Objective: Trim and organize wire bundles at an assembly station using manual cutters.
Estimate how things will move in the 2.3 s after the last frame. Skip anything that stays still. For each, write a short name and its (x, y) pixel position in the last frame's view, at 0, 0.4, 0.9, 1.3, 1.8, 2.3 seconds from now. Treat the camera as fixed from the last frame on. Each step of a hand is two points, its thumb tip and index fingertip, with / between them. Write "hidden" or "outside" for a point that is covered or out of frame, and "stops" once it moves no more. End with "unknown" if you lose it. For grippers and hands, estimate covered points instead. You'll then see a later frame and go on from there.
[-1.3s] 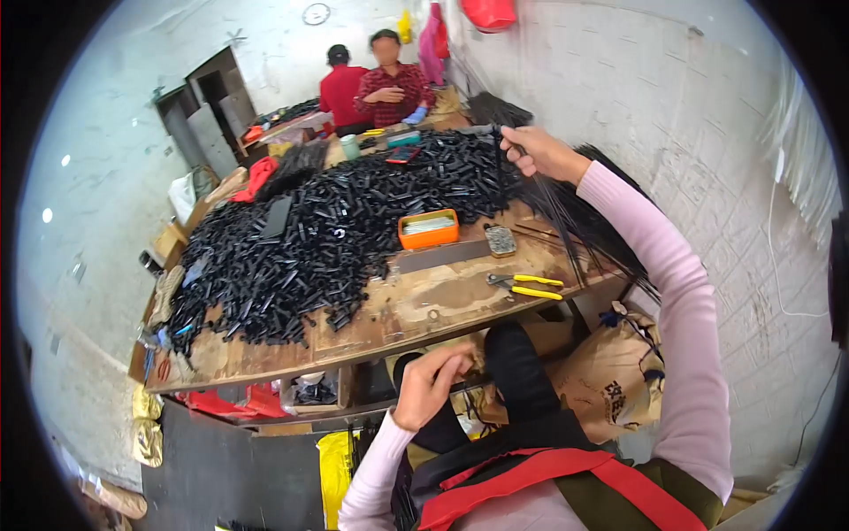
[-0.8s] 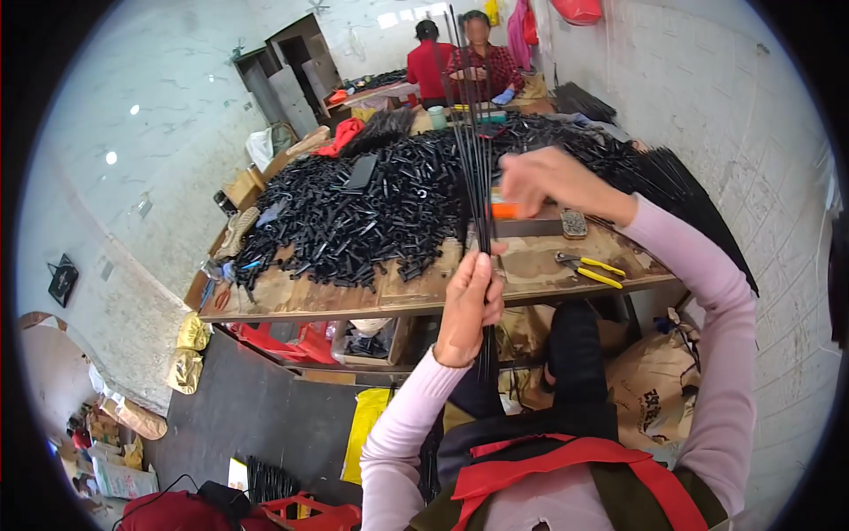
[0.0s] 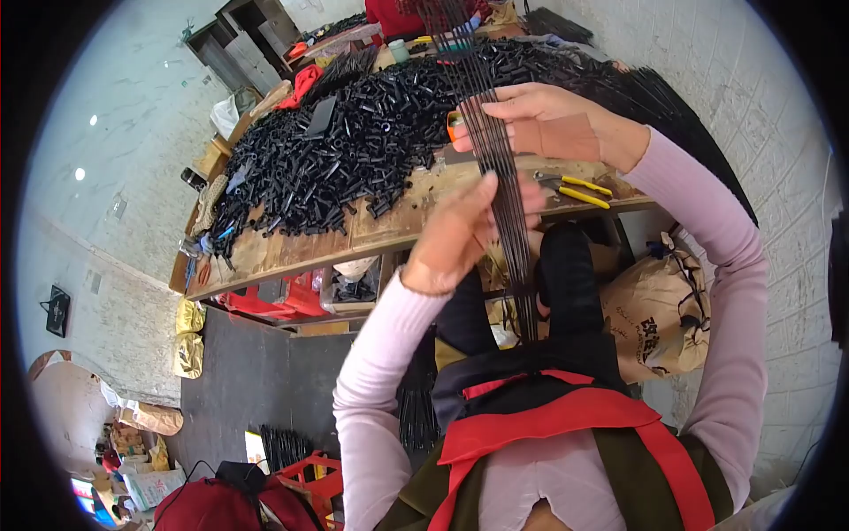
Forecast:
bundle of thin black wire ribs: (496, 173) (499, 186) (492, 200) (494, 193) (489, 180) (488, 159)
left hand: (490, 173)/(524, 178) (488, 172)/(520, 176) (466, 153)/(500, 165) (463, 193)/(473, 190) (479, 165)/(481, 152) (492, 183)/(493, 164)
right hand: (485, 100)/(466, 112) (478, 115)/(455, 122) (497, 242)/(487, 240) (484, 220)/(476, 213) (497, 194)/(486, 184) (504, 162)/(494, 156)

